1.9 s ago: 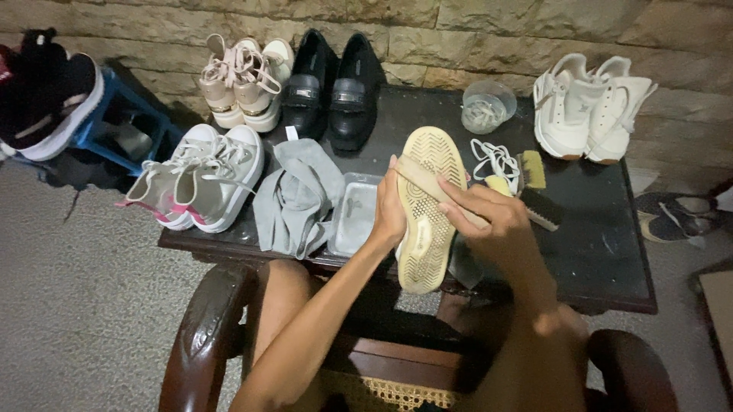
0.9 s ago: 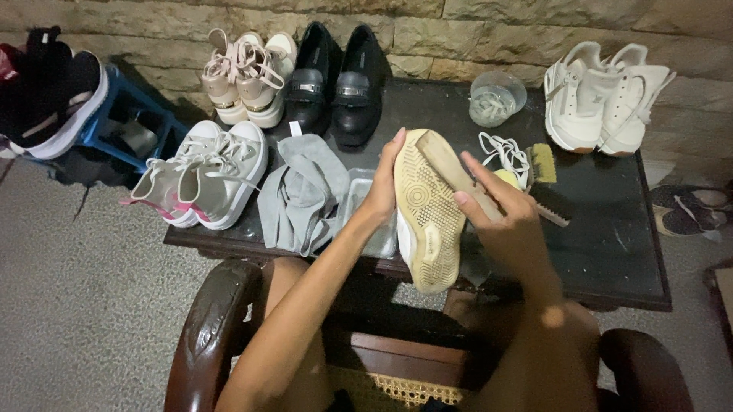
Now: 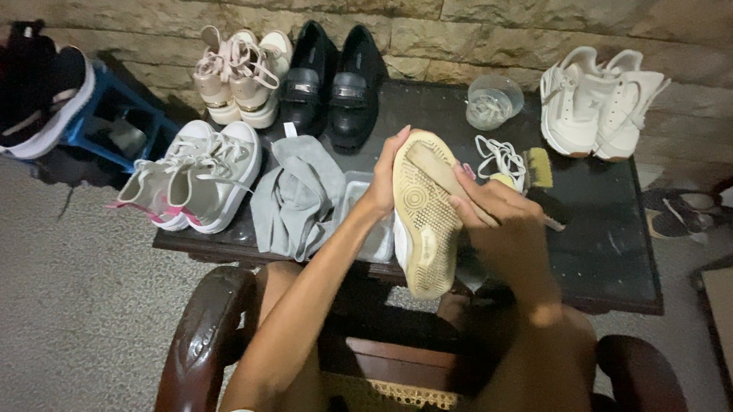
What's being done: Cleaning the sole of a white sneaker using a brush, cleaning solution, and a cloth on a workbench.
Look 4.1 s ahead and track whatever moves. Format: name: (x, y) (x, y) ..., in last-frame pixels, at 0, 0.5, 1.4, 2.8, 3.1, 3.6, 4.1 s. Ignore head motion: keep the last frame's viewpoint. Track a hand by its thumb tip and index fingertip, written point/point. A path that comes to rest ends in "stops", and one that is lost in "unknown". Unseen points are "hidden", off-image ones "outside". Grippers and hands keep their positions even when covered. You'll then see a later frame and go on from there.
wooden scrub brush: (452, 185) (456, 184) (442, 205) (460, 172) (442, 199) (446, 186) (443, 198)
right hand: (452, 195)/(447, 169) (456, 194)/(453, 166) (455, 193)/(455, 165) (478, 191)/(466, 168) (444, 208)/(444, 189) (448, 196)/(452, 170) (446, 205)/(441, 184)

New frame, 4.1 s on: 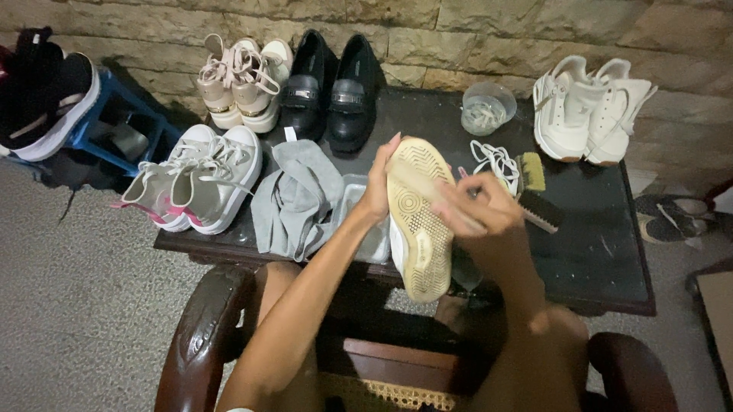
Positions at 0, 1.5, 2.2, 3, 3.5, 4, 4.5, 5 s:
wooden scrub brush: (438, 199) (437, 201) (441, 193) (461, 180) (458, 179) (454, 184) (453, 183) (451, 178)
left hand: (403, 138)/(439, 148) (393, 131)/(431, 139) (392, 130)/(431, 138) (393, 136)/(426, 139) (392, 138)/(423, 144) (393, 134)/(425, 141) (396, 136)/(425, 145) (403, 137)/(433, 146)
right hand: (440, 207)/(436, 186) (442, 210)/(441, 191) (442, 201)/(446, 180) (459, 191)/(470, 168) (460, 193)/(463, 169) (454, 196)/(459, 174) (455, 194)/(460, 170) (451, 190)/(456, 170)

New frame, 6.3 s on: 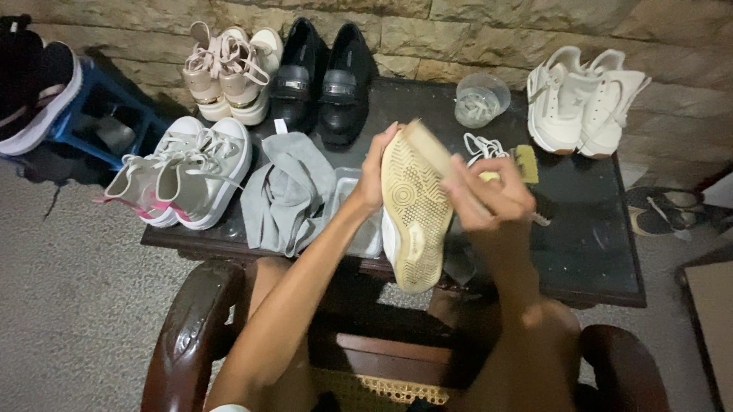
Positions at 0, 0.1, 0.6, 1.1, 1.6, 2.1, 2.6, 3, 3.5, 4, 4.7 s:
wooden scrub brush: (449, 172) (438, 187) (446, 185) (449, 174) (446, 187) (454, 177) (462, 175) (457, 181) (460, 174) (455, 180) (450, 180)
left hand: (394, 128)/(421, 137) (396, 125)/(430, 136) (388, 119)/(423, 133) (403, 126)/(435, 138) (402, 126)/(434, 137) (409, 124)/(445, 143) (405, 129)/(437, 144) (406, 129)/(439, 143) (405, 129)/(434, 145) (404, 125)/(438, 139) (407, 125)/(441, 139)
right hand: (447, 182)/(453, 161) (435, 194)/(440, 177) (447, 195)/(447, 174) (452, 186)/(458, 161) (452, 200)/(452, 180) (459, 189)/(466, 165) (466, 186)/(474, 162) (463, 194)/(467, 173) (464, 186)/(475, 164) (459, 193)/(467, 172) (456, 193)/(462, 171)

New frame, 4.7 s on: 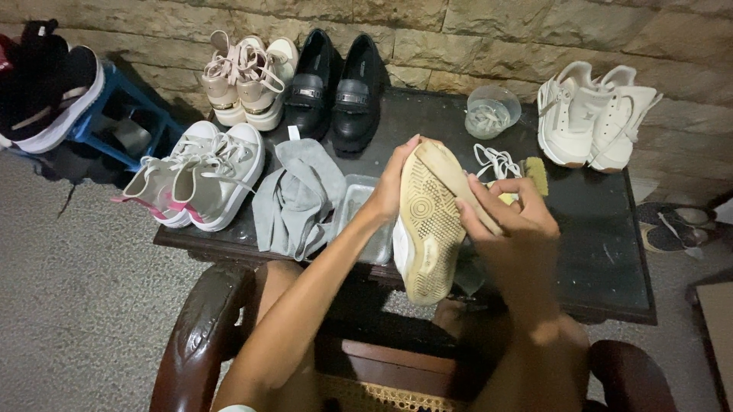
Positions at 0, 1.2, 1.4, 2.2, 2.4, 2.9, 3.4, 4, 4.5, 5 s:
wooden scrub brush: (460, 189) (462, 190) (458, 198) (456, 214) (457, 201) (460, 198) (452, 205) (464, 202) (473, 194) (484, 175)
right hand: (466, 201)/(472, 180) (462, 202)/(467, 179) (457, 208)/(462, 188) (462, 225)/(462, 203) (459, 209)/(462, 186) (465, 206)/(465, 191) (455, 213)/(457, 196) (466, 212)/(470, 189) (475, 203)/(482, 182) (485, 184)/(499, 165)

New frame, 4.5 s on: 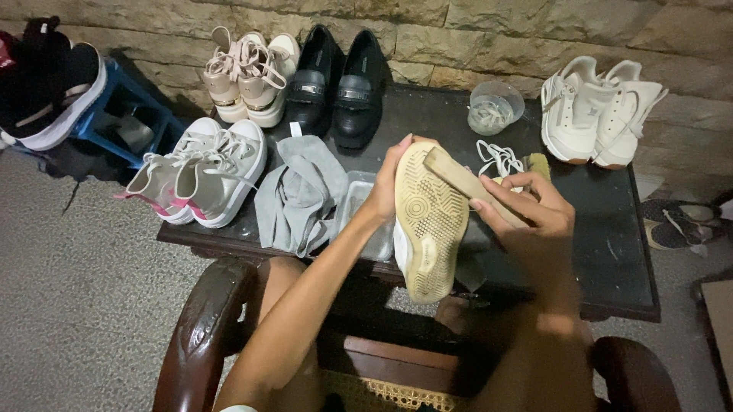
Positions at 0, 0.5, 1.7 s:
wooden scrub brush: (475, 190) (486, 171) (463, 173)
left hand: (407, 135)/(442, 145) (412, 137)/(447, 150) (409, 134)/(426, 155)
right hand: (477, 199)/(484, 178) (487, 180)/(502, 161) (464, 184)/(474, 160)

